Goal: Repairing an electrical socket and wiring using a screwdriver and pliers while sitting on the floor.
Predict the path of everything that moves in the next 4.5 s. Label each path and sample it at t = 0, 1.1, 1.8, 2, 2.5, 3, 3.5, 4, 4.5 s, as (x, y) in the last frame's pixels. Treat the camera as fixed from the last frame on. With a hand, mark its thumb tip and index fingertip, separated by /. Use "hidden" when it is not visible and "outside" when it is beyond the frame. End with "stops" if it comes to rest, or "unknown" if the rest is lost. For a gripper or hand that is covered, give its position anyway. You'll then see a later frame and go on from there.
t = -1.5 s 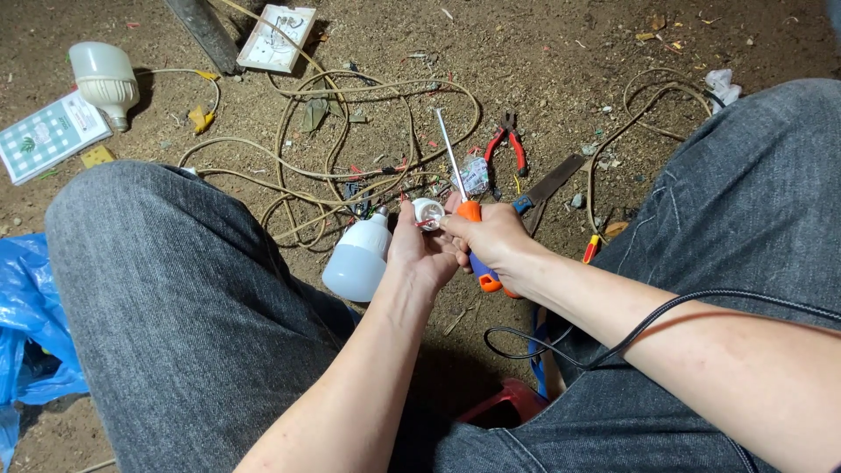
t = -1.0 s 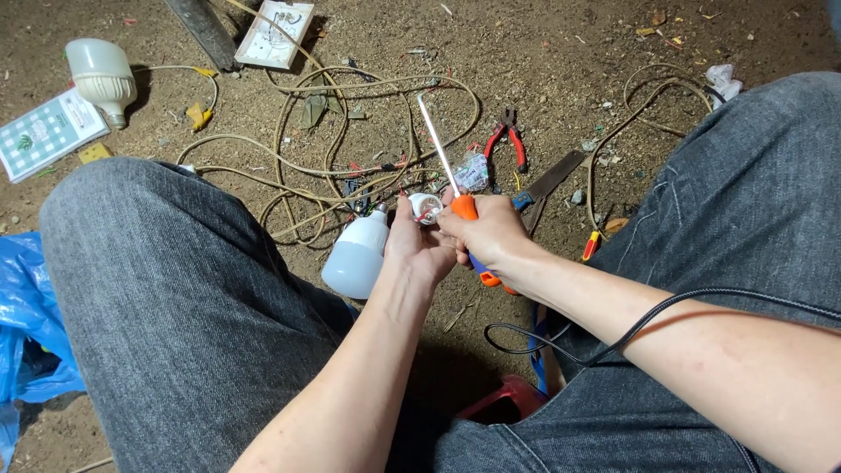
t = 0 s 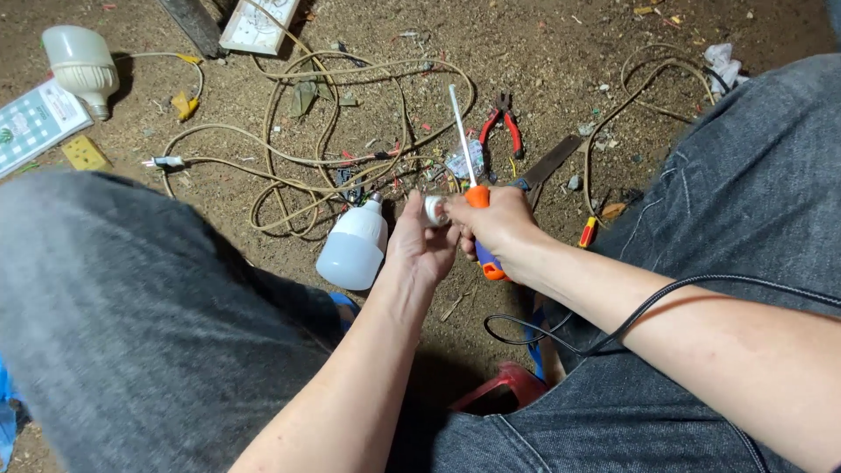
orange and purple screwdriver: (477, 194) (472, 190) (459, 174) (455, 190) (464, 195) (446, 247) (437, 259) (440, 266) (458, 251)
white lamp socket: (435, 210) (379, 177) (441, 198) (440, 204) (444, 219) (374, 218) (363, 217) (358, 220) (371, 242)
short red wire: (440, 209) hidden hidden hidden hidden hidden (358, 228) (351, 233) hidden
left hand: (409, 193)/(429, 206) (356, 155)/(385, 178) (411, 183)/(439, 204) (415, 204)/(432, 220) (431, 187)/(444, 214) (353, 207)/(369, 217) (344, 210)/(361, 217) (340, 213)/(352, 221) (374, 220)/(370, 215)
right hand: (452, 205)/(459, 213) (452, 202)/(456, 209) (431, 202)/(457, 183) (434, 222)/(453, 185) (440, 210)/(454, 214) (427, 238)/(434, 256) (427, 251)/(429, 282) (430, 268)/(433, 294) (457, 267)/(472, 275)

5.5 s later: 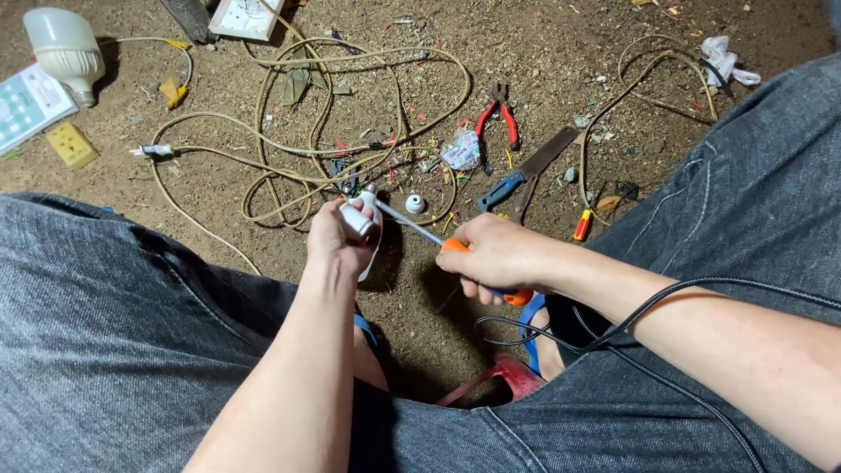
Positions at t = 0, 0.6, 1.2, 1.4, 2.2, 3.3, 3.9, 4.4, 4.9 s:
orange and purple screwdriver: (452, 246) (462, 194) (474, 198) (466, 200) (436, 256) (438, 256) (438, 256) (443, 251) (453, 265)
white lamp socket: (355, 221) (424, 196) (445, 186) (405, 183) (358, 211) (367, 214) (366, 213) (369, 216) (371, 224)
short red wire: hidden hidden (451, 194) (413, 183) (351, 202) (365, 209) (365, 206) (370, 212) (378, 220)
left hand: (339, 202)/(354, 199) (401, 187)/(420, 185) (431, 149)/(449, 174) (390, 159)/(402, 180) (342, 199)/(356, 212) (343, 200)/(355, 216) (342, 202)/(354, 218) (349, 204)/(355, 220) (357, 214)/(356, 231)
right hand: (449, 262)/(457, 273) (435, 201)/(447, 209) (446, 168)/(456, 195) (462, 177)/(447, 204) (429, 235)/(418, 267) (429, 234)/(420, 264) (432, 234)/(420, 266) (432, 234)/(417, 261) (444, 278)/(462, 287)

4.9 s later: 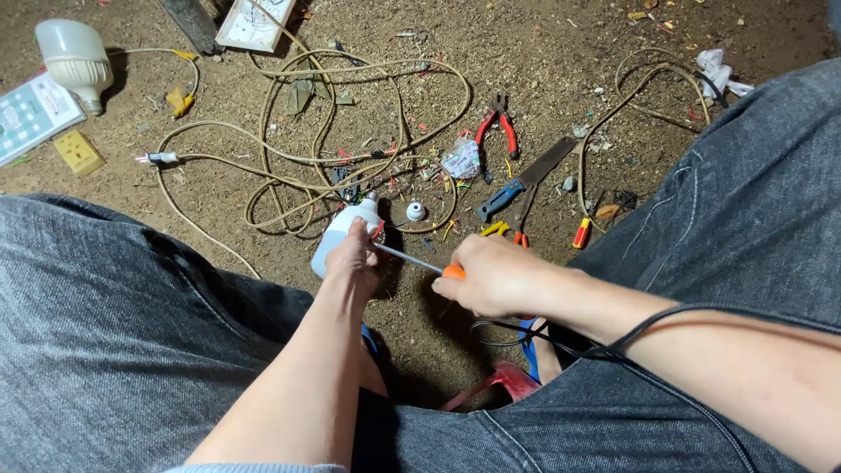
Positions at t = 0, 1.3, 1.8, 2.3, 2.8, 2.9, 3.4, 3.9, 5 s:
left hand: (357, 223)/(357, 239) (334, 219)/(353, 232) (334, 220)/(355, 233) (337, 215)/(357, 230) stops
right hand: (443, 287)/(461, 296) (447, 271)/(449, 296) (450, 265)/(454, 286) (450, 272)/(460, 295) (455, 270)/(462, 299) (450, 282)/(461, 298) (448, 287)/(461, 297) (449, 292)/(460, 290) (451, 276)/(464, 295)

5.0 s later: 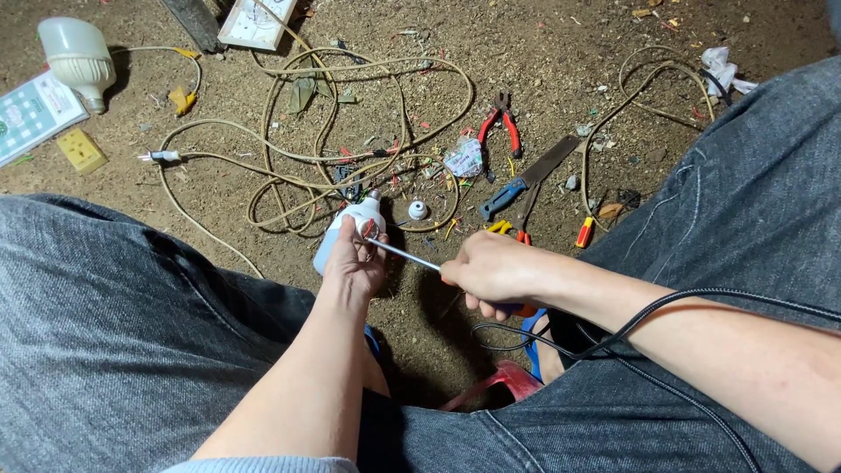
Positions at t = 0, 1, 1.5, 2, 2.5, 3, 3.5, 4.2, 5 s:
orange and purple screwdriver: (451, 273) (445, 270) (447, 276) (451, 274) (455, 270) (476, 191) (500, 208) (501, 211) (490, 226)
white lamp socket: (367, 227) (364, 232) (364, 235) (364, 237) (362, 236) (446, 209) (471, 210) (470, 218) (460, 222)
short red wire: (369, 226) (367, 234) (365, 236) (366, 238) (363, 237) (423, 216) (436, 206) (434, 212) (429, 213)
left hand: (342, 213)/(359, 227) (338, 220)/(360, 233) (336, 221)/(360, 234) (337, 223)/(359, 236) (333, 222)/(356, 234) (439, 178)/(455, 205) (433, 208)/(440, 201) (446, 220)/(441, 223) (439, 229)/(436, 231)
right hand: (452, 276)/(465, 294) (455, 259)/(467, 288) (456, 268)/(471, 291) (454, 285)/(472, 293) (463, 296)/(474, 274) (451, 181)/(462, 212) (469, 182)/(482, 211) (469, 195)/(484, 216) (465, 198)/(470, 229)

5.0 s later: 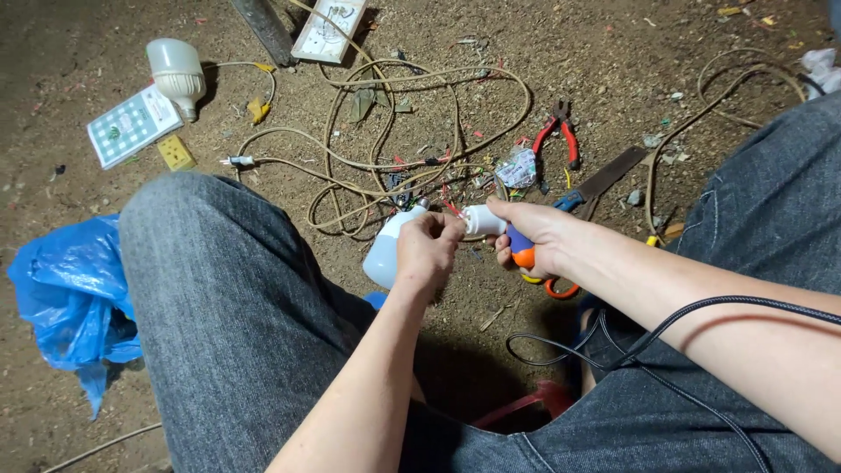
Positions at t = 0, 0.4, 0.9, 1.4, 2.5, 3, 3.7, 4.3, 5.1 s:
orange and purple screwdriver: (514, 225) (486, 206) (490, 234) (503, 231) (503, 230) (504, 234) (506, 232) (510, 230) (516, 226)
white lamp socket: (484, 219) (460, 222) (465, 236) (475, 227) (483, 228) (482, 230) (487, 231) (488, 222) (496, 217)
short red wire: (453, 210) (424, 216) (429, 226) (445, 204) (450, 220) (452, 223) (449, 226) hidden hidden
left hand: (462, 226)/(460, 229) (433, 227)/(438, 241) (441, 238)/(432, 229) (446, 215)/(438, 203) (456, 208)/(449, 220) (456, 227)/(449, 214) (460, 229)/(450, 217) (428, 222)/(432, 208) (424, 271)/(426, 255)
right hand: (488, 197)/(494, 227) (466, 207)/(478, 223) (468, 219)/(479, 233) (477, 209)/(479, 232) (489, 206)/(484, 233) (492, 212)/(487, 238) (496, 211)/(491, 238) (497, 205)/(490, 234) (509, 203)/(497, 231)

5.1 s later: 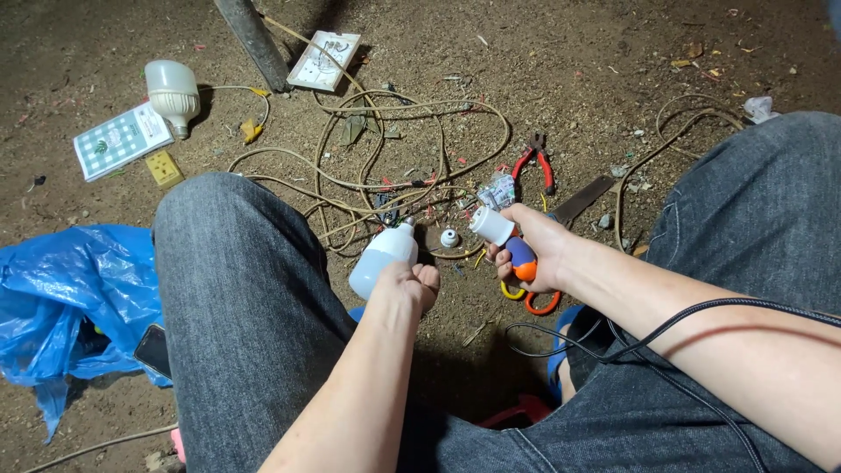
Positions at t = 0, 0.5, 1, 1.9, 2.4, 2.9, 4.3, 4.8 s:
orange and purple screwdriver: (510, 234) (510, 230) (513, 229) (499, 226) (495, 225) (497, 222) (503, 212) (496, 225)
white lamp socket: (491, 225) (494, 221) (498, 217) (486, 219) (480, 220) (476, 214) (469, 228) (463, 227)
left hand: (415, 280)/(416, 266) (417, 206)/(434, 208) (91, 160)/(93, 131) unknown
right hand: (504, 212)/(492, 238) (508, 207)/(494, 235) (508, 209)/(493, 229) (494, 202)/(486, 230) (490, 204)/(483, 229) (487, 200)/(473, 220) (479, 221)/(488, 219) (471, 218)/(474, 225)

